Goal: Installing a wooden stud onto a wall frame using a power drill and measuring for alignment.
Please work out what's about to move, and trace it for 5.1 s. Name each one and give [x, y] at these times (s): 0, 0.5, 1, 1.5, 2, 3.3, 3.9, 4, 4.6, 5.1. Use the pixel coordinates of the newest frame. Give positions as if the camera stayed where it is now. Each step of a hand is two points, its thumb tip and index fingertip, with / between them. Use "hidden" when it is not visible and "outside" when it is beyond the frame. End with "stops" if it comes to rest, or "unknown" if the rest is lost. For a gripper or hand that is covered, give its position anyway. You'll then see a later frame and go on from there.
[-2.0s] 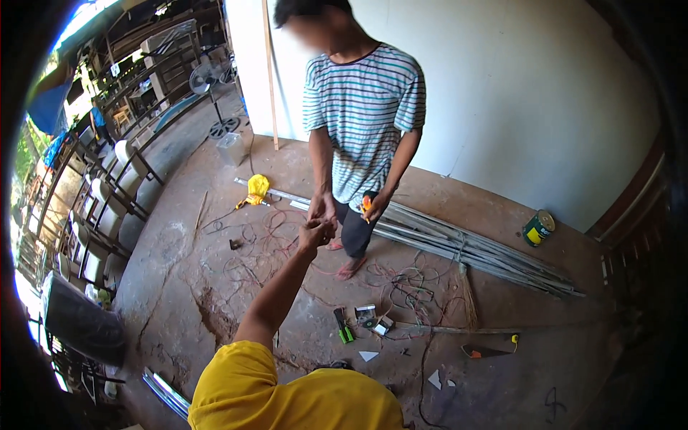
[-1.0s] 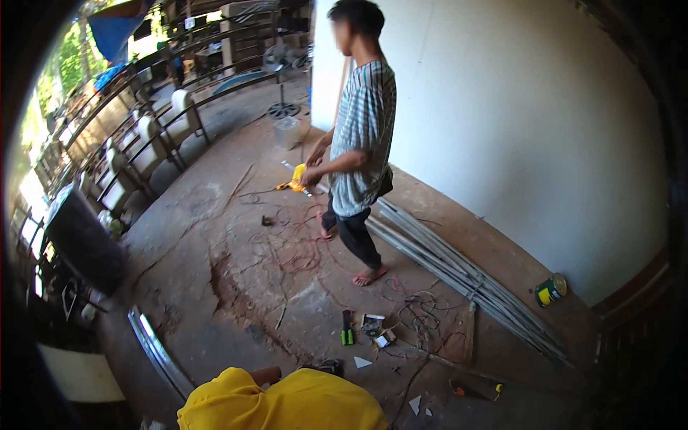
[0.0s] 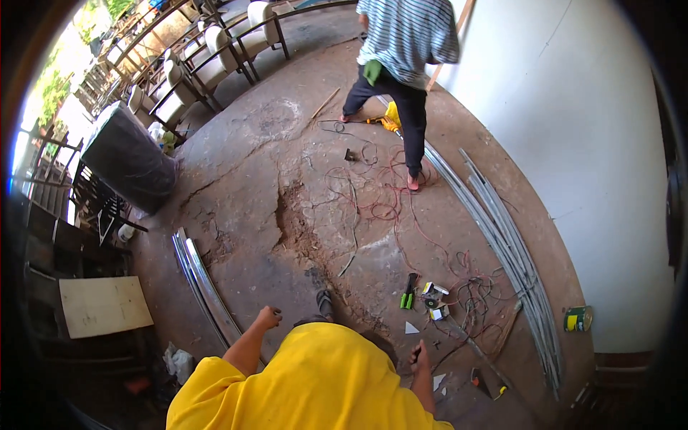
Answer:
left hand: [281, 318]/[280, 314] [284, 263]/[284, 260] [311, 240]/[310, 241] [295, 222]/[296, 224] [251, 145]/[250, 147] [228, 74]/[230, 75] [253, 98]/[252, 100] [252, 96]/[252, 98] [335, 27]/[333, 30] [363, 45]/[362, 46]
right hand: [423, 341]/[418, 350] [416, 327]/[414, 334] [452, 221]/[450, 229] [411, 187]/[409, 193] [366, 170]/[364, 174] [305, 93]/[301, 96] [321, 56]/[318, 58] [325, 53]/[322, 54] [340, 57]/[334, 55] [368, 45]/[363, 42]

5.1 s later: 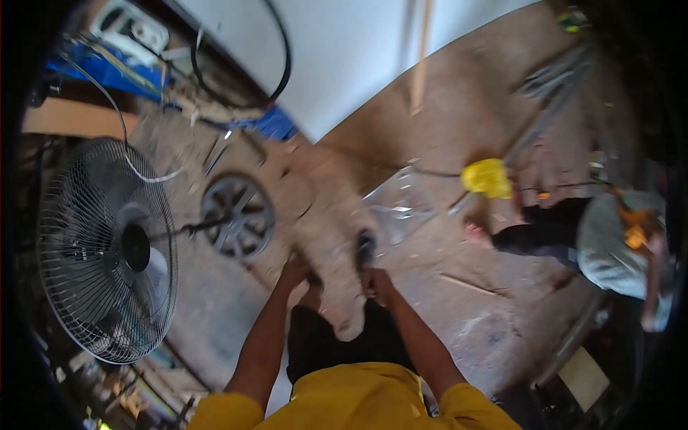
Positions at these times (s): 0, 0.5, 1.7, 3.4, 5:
black fan power cord with plug: [287, 172] [285, 173] [308, 225] [193, 119] [175, 140]
left hand: [309, 268]/[305, 270] [297, 180]/[290, 183] [314, 241]/[316, 245] [196, 115]/[200, 124] [181, 141]/[179, 143]
right hand: [367, 265]/[369, 281] [338, 268]/[338, 280] [341, 275]/[339, 286] [430, 300]/[431, 314] unknown

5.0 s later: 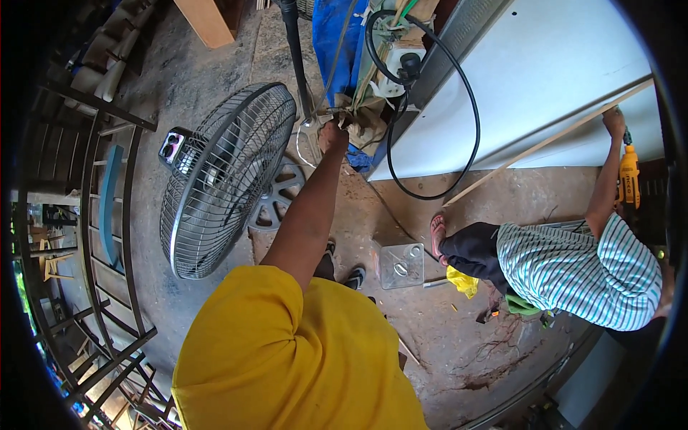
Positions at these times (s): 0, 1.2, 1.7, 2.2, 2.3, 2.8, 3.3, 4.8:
black fan power cord with plug: [338, 120] [348, 139] [342, 119] [340, 123] [338, 123] [338, 124] [340, 127] [345, 129]
left hand: [345, 127]/[340, 126] [361, 152]/[361, 147] [352, 127]/[345, 126] [349, 131]/[342, 127] [347, 132]/[341, 127] [345, 133]/[338, 129] [346, 138]/[341, 134] [376, 254]/[377, 245]

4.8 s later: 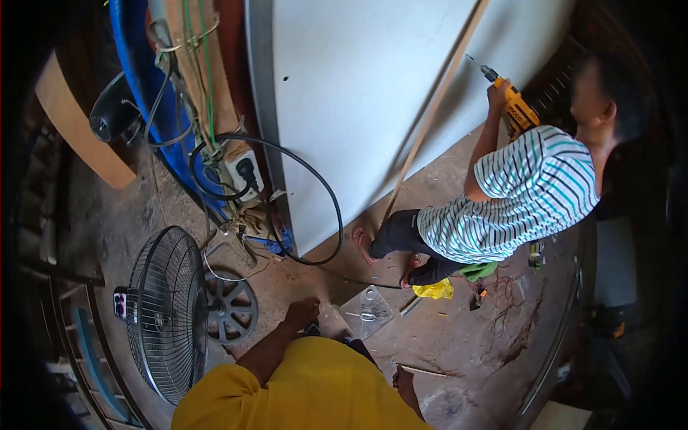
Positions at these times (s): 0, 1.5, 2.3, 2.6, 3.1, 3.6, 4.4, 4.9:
left hand: [317, 309]/[315, 302] [299, 323]/[298, 316] stops

